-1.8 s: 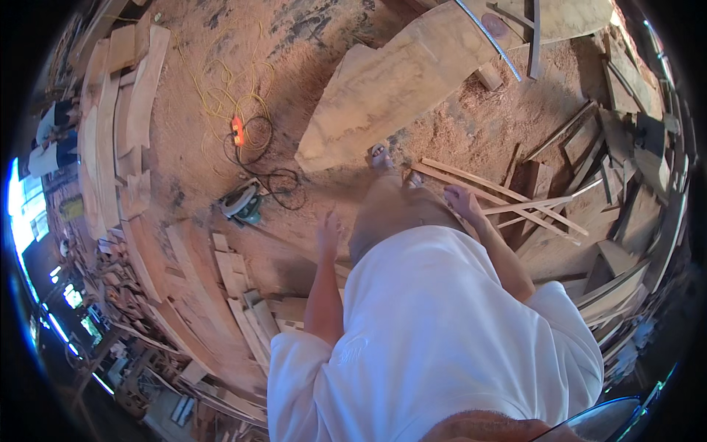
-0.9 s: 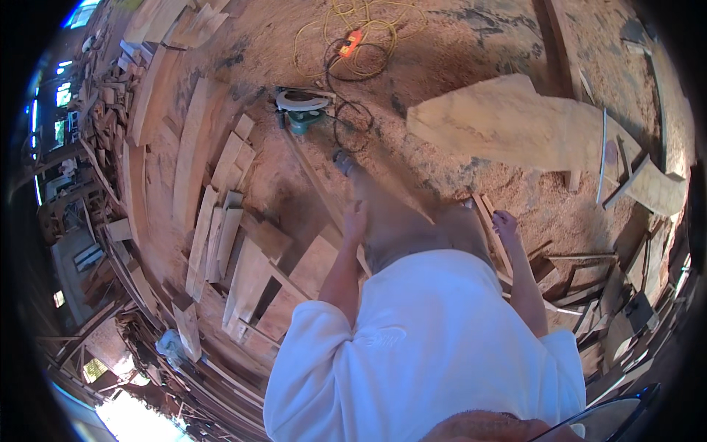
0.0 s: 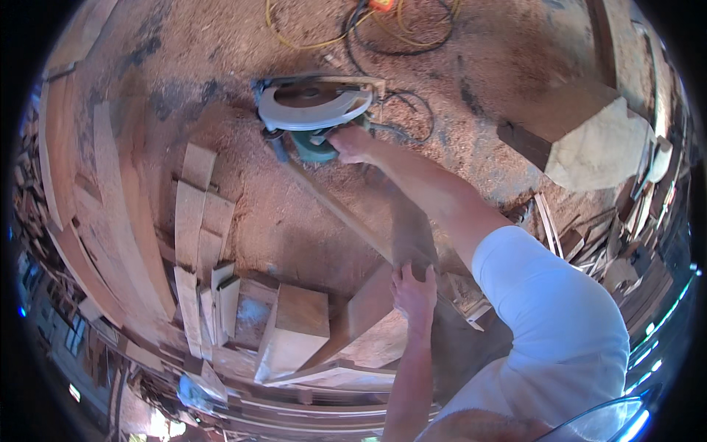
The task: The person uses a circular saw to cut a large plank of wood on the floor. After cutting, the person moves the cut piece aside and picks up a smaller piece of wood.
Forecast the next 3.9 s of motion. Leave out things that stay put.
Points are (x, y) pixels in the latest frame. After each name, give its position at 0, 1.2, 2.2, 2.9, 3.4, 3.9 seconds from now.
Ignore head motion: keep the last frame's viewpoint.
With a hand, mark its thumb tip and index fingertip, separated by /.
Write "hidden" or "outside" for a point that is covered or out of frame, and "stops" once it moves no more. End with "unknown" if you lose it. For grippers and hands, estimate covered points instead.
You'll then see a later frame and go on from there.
green and silver circular saw: (316, 116) (636, 243) (625, 231) (631, 237) (620, 231) (614, 231)
black power cord: (400, 102) (492, 150) (517, 261) (581, 220) (557, 191) (587, 121)
left hand: (431, 268)/(408, 260) (603, 216)/(609, 201) (563, 284)/(548, 268) (633, 239)/(638, 235) (585, 225)/(590, 214) (590, 218)/(587, 209)
right hand: (342, 153)/(328, 139) (619, 240)/(622, 227) (601, 249)/(604, 237) (610, 251)/(612, 233) (600, 251)/(598, 235) (598, 252)/(601, 238)

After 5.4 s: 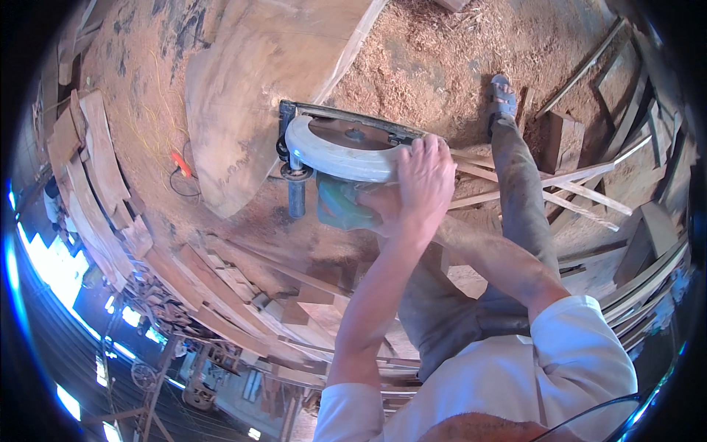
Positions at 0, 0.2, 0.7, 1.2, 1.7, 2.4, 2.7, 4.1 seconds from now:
left hand: (449, 162)/(441, 144) (437, 160)/(430, 155) (401, 154)/(387, 126) (373, 151)/(287, 141) (393, 154)/(306, 140) (373, 153)/(291, 143) stops
right hand: (366, 205)/(375, 177) (361, 224)/(369, 192) (346, 201)/(350, 180) (363, 225)/(351, 198) (379, 224)/(378, 200) (367, 222)/(355, 201) stops

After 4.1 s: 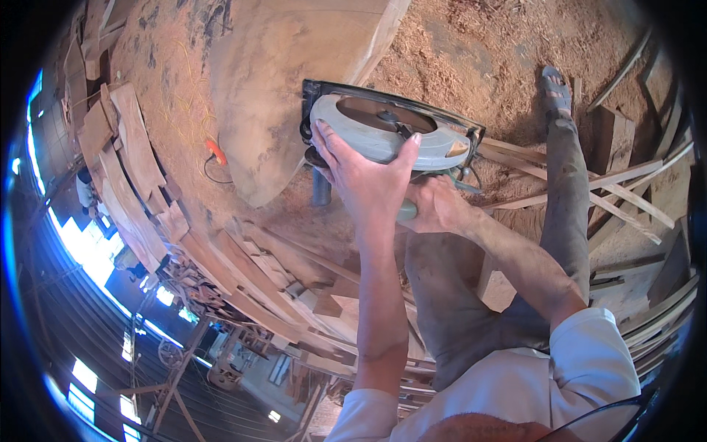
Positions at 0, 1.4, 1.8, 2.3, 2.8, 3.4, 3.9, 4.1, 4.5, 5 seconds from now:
green and silver circular saw: (384, 138) (424, 175) (447, 184) (390, 152) (389, 145) (398, 146) (443, 143) (446, 142) (454, 139) (456, 144)
left hand: (411, 139)/(314, 124) (474, 166)/(381, 124) (489, 176)/(401, 139) (437, 137)/(333, 108) (438, 143)/(334, 108) (255, 155)/(251, 167) (246, 140)/(251, 163) (245, 152)/(247, 175) (253, 147)/(251, 171) (255, 150)/(252, 174)
right hand: (402, 221)/(390, 191) (453, 244)/(451, 227) (466, 256)/(464, 237) (423, 224)/(428, 206) (440, 215)/(443, 199) (426, 221)/(423, 196) (473, 231)/(466, 199) (472, 231)/(466, 198) (485, 224)/(477, 190) (482, 235)/(477, 194)

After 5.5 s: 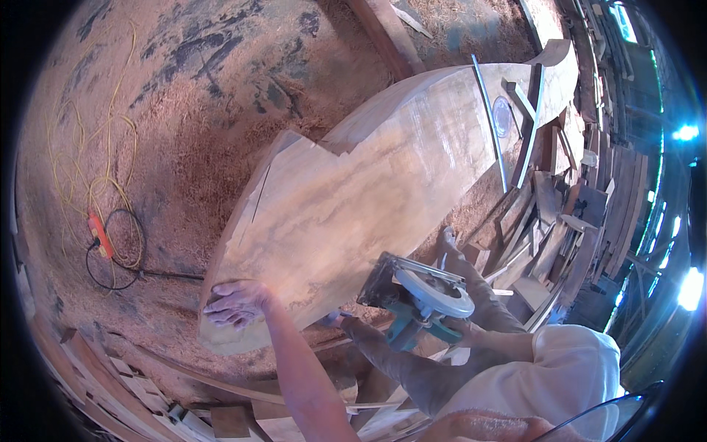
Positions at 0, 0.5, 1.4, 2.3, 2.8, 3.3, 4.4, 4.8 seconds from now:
green and silver circular saw: (421, 297) (414, 303) (413, 309) (416, 308) (411, 306) stops
left hand: (214, 287)/(204, 312) (206, 291)/(197, 314) (457, 297)/(453, 290) (429, 306)/(396, 300) (424, 303)/(400, 295) (420, 302)/(394, 295) stops
right hand: (448, 342)/(441, 325) (445, 343)/(437, 329) (412, 343)/(395, 326) (407, 360)/(402, 340) (402, 353)/(394, 336) stops

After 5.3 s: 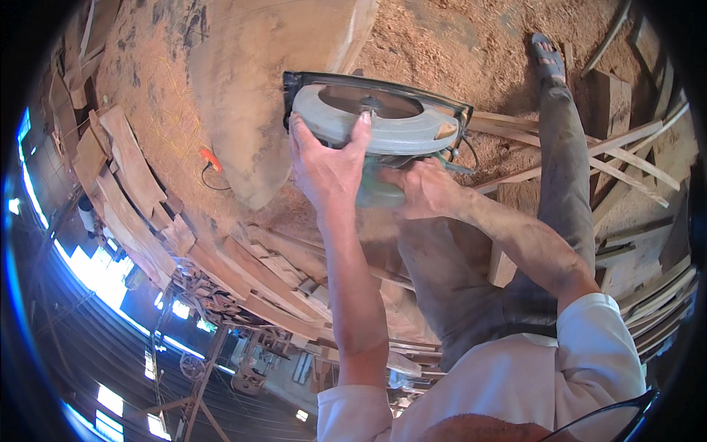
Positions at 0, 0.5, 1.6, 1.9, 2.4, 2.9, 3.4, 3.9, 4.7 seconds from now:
green and silver circular saw: (373, 127) (371, 124) (355, 125) (353, 125) (346, 126) (343, 126) (337, 127) (331, 128) (335, 122)
left hand: (364, 121)/(295, 117) (361, 118)/(293, 116) (364, 115)/(292, 112) (361, 113)/(290, 111) (363, 113)/(288, 111) (358, 110)/(285, 111) (355, 109)/(284, 109) (350, 110)/(280, 110) (316, 151)/(297, 141)
right hand: (396, 204)/(381, 176) (403, 199)/(386, 171) (395, 191)/(394, 174) (393, 190)/(394, 175) (393, 189)/(388, 172) (399, 187)/(387, 169) (395, 186)/(390, 172) (391, 187)/(382, 172) (388, 187)/(372, 168)

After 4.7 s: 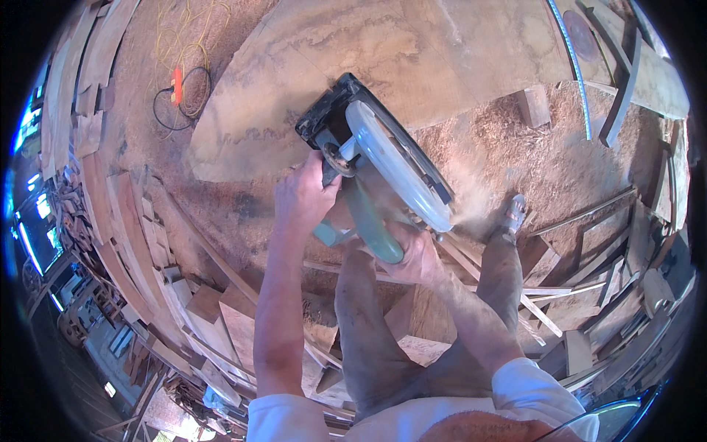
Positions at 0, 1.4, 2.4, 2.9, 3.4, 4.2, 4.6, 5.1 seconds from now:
green and silver circular saw: (373, 168) (365, 156) (359, 148) (354, 144) (350, 140) (343, 131) (337, 126) (336, 130)
left hand: (334, 177)/(323, 154) (326, 164)/(313, 148) (320, 157)/(306, 140) (316, 152)/(301, 141) (312, 145)/(297, 133) (302, 140)/(289, 128) (296, 135)/(283, 121) (283, 132)/(274, 114)
right hand: (377, 252)/(377, 228) (369, 242)/(372, 228) (363, 240)/(369, 223) (360, 232)/(364, 218) (355, 225)/(361, 215) (346, 218)/(348, 203) (341, 212)/(342, 197) (329, 213)/(329, 190)

